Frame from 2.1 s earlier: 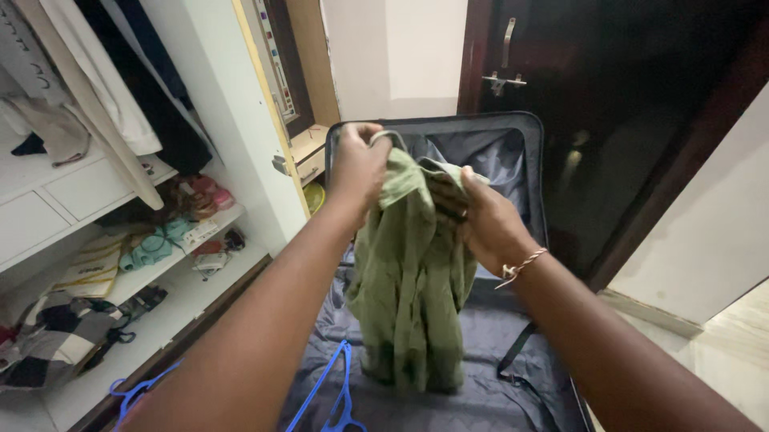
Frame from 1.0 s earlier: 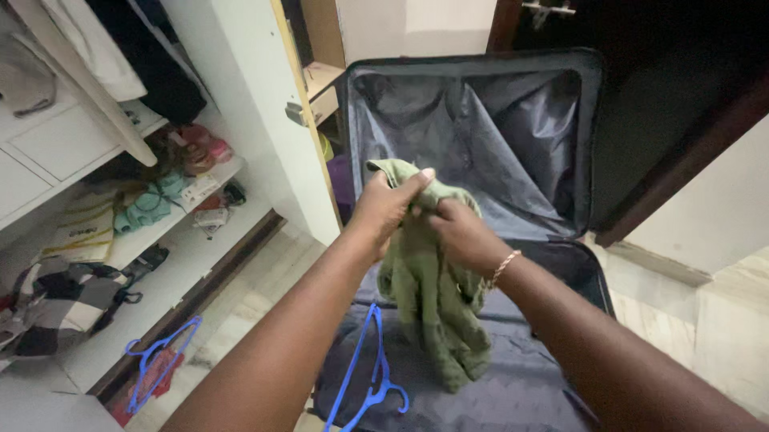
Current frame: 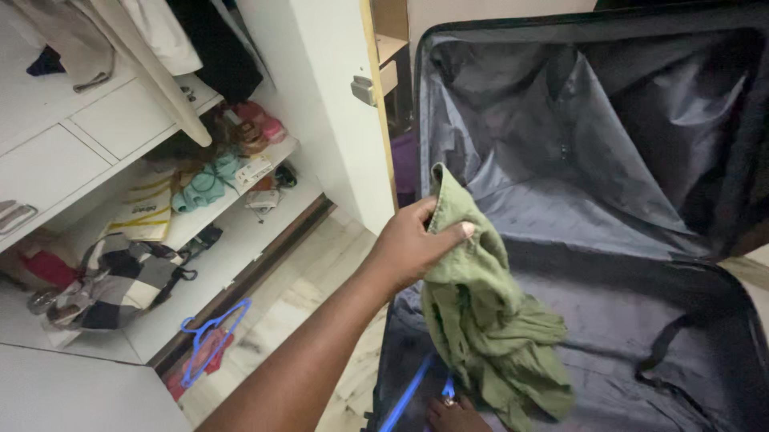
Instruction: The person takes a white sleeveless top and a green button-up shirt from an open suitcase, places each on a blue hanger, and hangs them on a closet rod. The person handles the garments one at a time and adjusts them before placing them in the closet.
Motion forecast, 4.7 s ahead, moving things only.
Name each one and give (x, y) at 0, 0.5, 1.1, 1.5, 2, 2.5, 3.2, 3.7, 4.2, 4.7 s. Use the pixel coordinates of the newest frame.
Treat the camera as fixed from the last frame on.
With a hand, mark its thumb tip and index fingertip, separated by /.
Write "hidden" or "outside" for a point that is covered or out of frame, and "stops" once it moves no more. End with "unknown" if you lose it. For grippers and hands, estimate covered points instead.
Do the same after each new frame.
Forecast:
green button-up shirt: (487, 306) (500, 311) (553, 339) (599, 331) (690, 380) (670, 363) (620, 347) (547, 310) (622, 293) (614, 289)
blue plastic hanger: (427, 390) (474, 386) outside outside (667, 229) (750, 240) outside (662, 125) (723, 6) (663, 26)
left hand: (469, 229)/(464, 220) (486, 216)/(479, 214) (554, 165)/(548, 124) (628, 112)/(612, 85) (753, 82)/(721, 57) outside/(767, 192) (572, 168)/(585, 159) (492, 134)/(522, 107) (494, 125)/(497, 91) (460, 60)/(420, 92)
right hand: (438, 417)/(431, 405) (485, 405)/(469, 392) outside outside/(745, 223) (675, 255)/(660, 233) (713, 222)/(707, 212) outside (699, 161)/(688, 186) outside outside

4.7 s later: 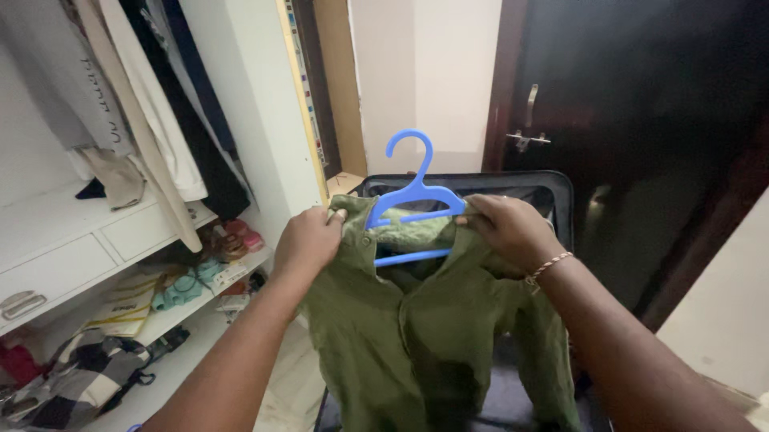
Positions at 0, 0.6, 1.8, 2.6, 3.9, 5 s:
green button-up shirt: (427, 326) (426, 343) (440, 330) (453, 398) (446, 420) (447, 429)
blue plastic hanger: (416, 202) (421, 218) (427, 211) (434, 330) (431, 381) (431, 381)
left hand: (343, 210)/(328, 222) (331, 240)/(312, 237) (450, 300)/(424, 277) (442, 369)/(437, 369) (446, 410)/(439, 401) (437, 423)/(433, 419)
right hand: (464, 220)/(470, 216) (460, 234)/(470, 245) (450, 228)/(466, 246) (455, 339)/(467, 328) (451, 407)/(452, 411) outside

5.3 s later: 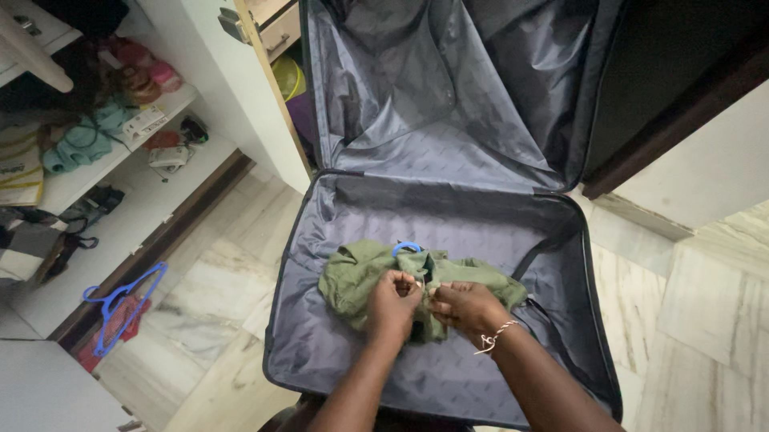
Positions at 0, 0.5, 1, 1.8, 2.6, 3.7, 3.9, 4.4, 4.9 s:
green button-up shirt: (421, 288) (420, 289) (420, 287) (420, 286) (420, 287) (410, 299) (422, 300) (432, 279) (430, 257)
blue plastic hanger: (407, 247) (407, 247) (407, 247) (407, 247) (407, 247) (436, 331) (441, 319) (491, 234) (518, 82)
left hand: (420, 287)/(412, 284) (421, 289)/(413, 285) (416, 290)/(407, 293) (426, 288)/(415, 288) (413, 307)/(406, 294) (434, 377)/(428, 369) (405, 323)/(397, 308) (381, 241)/(389, 228) (345, 146)/(353, 117)
right hand: (437, 290)/(435, 294) (432, 285)/(428, 287) (431, 291)/(427, 291) (430, 301)/(428, 295) (437, 308)/(435, 312) (438, 326)/(447, 317) (440, 308)/(452, 291) (500, 216)/(483, 214) outside/(532, 0)

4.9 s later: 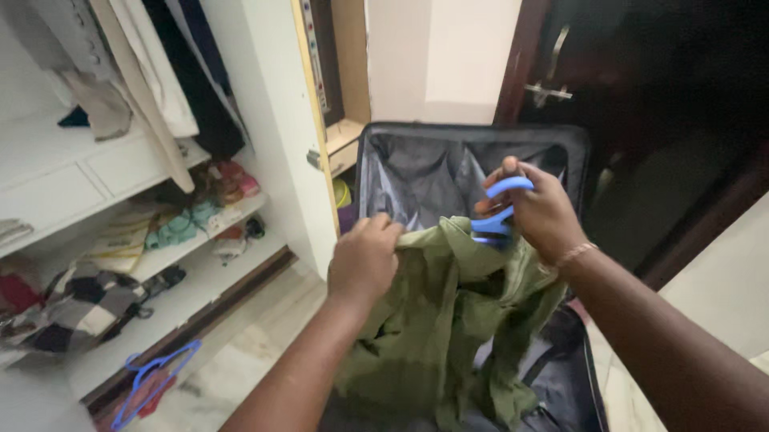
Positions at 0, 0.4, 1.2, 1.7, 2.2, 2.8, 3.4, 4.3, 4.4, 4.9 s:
green button-up shirt: (439, 324) (435, 286) (320, 226) (318, 223) (327, 244) (347, 268) (361, 309) (384, 308) (374, 322) (468, 362)
blue plastic hanger: (493, 222) (485, 137) (365, 29) (407, 8) (397, 7) (432, 70) (427, 113) (451, 161) (443, 181) (536, 239)
left hand: (391, 249)/(397, 233) (328, 219)/(291, 206) (297, 244)/(315, 234) (272, 214)/(288, 201) (258, 210)/(269, 196) (283, 245)/(294, 232) (302, 300)/(316, 287) (333, 352)/(347, 340) (331, 356)/(347, 344) (245, 301)/(272, 281)
right hand: (502, 177)/(496, 184) (503, 25)/(487, 80) outside outside outside outside outside (497, 40)/(480, 91) (490, 65)/(473, 99) (566, 149)/(567, 155)

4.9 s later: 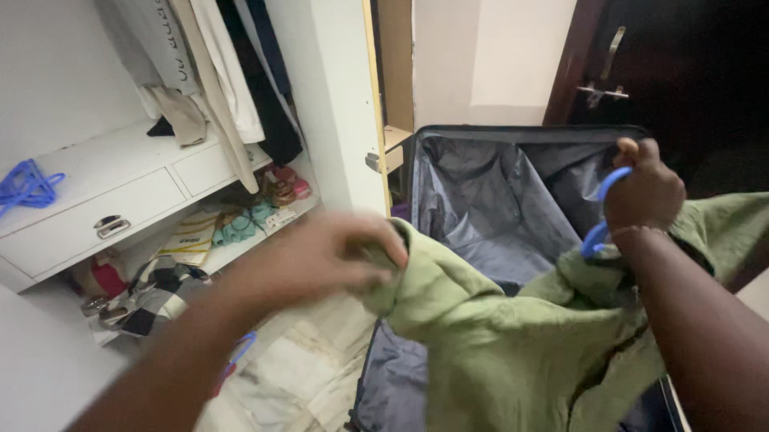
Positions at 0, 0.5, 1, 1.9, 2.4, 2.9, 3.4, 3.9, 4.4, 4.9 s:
green button-up shirt: (547, 342) (557, 351) (495, 359) (485, 346) (482, 346) (484, 347) (483, 349) (479, 352) (474, 345) (442, 329)
blue plastic hanger: (598, 238) (623, 243) (553, 278) (511, 294) (524, 293) (510, 294) (507, 295) (495, 297) (487, 288) (488, 304)
left hand: (371, 276)/(389, 261) (341, 256)/(342, 230) (406, 255)/(409, 225) (424, 266)/(406, 252) (395, 243)/(395, 247) (400, 253)/(397, 251) (403, 276)/(399, 274) (409, 271)/(405, 256) (396, 265)/(390, 252) (296, 199)/(311, 204)
right hand: (629, 153)/(629, 158) (686, 153)/(683, 167) (489, 219)/(477, 208) (448, 246)/(433, 240) (456, 251)/(438, 241) (453, 254)/(434, 237) (438, 250)/(427, 245) (428, 239)/(427, 239) (425, 229)/(418, 227) (432, 254)/(413, 248)

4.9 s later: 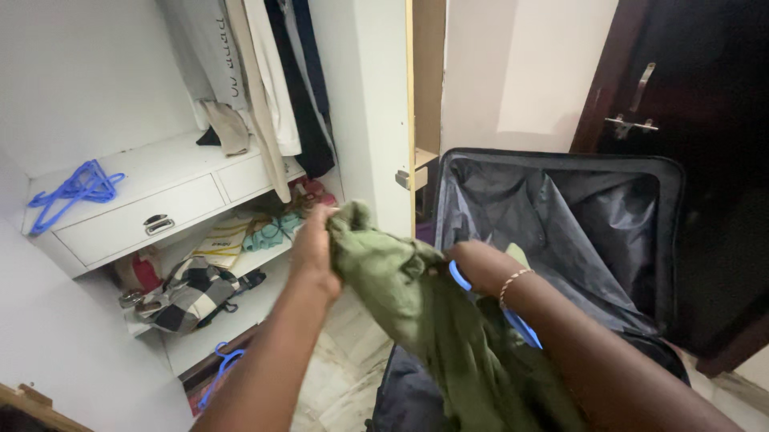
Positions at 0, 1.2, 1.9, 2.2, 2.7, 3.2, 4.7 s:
green button-up shirt: (469, 342) (369, 285) (217, 233) (210, 191) (174, 112) (98, 21) outside
blue plastic hanger: (514, 322) (335, 139) (199, 79) (189, 56) outside outside outside
left hand: (336, 205)/(349, 210) (279, 176)/(285, 170) (167, 118)/(151, 115) (155, 87)/(145, 74) (89, 33)/(80, 28) outside outside
right hand: (460, 268)/(441, 261) (318, 71)/(335, 100) (171, 14)/(184, 26) (195, 12)/(210, 46) (179, 33)/outside outside outside

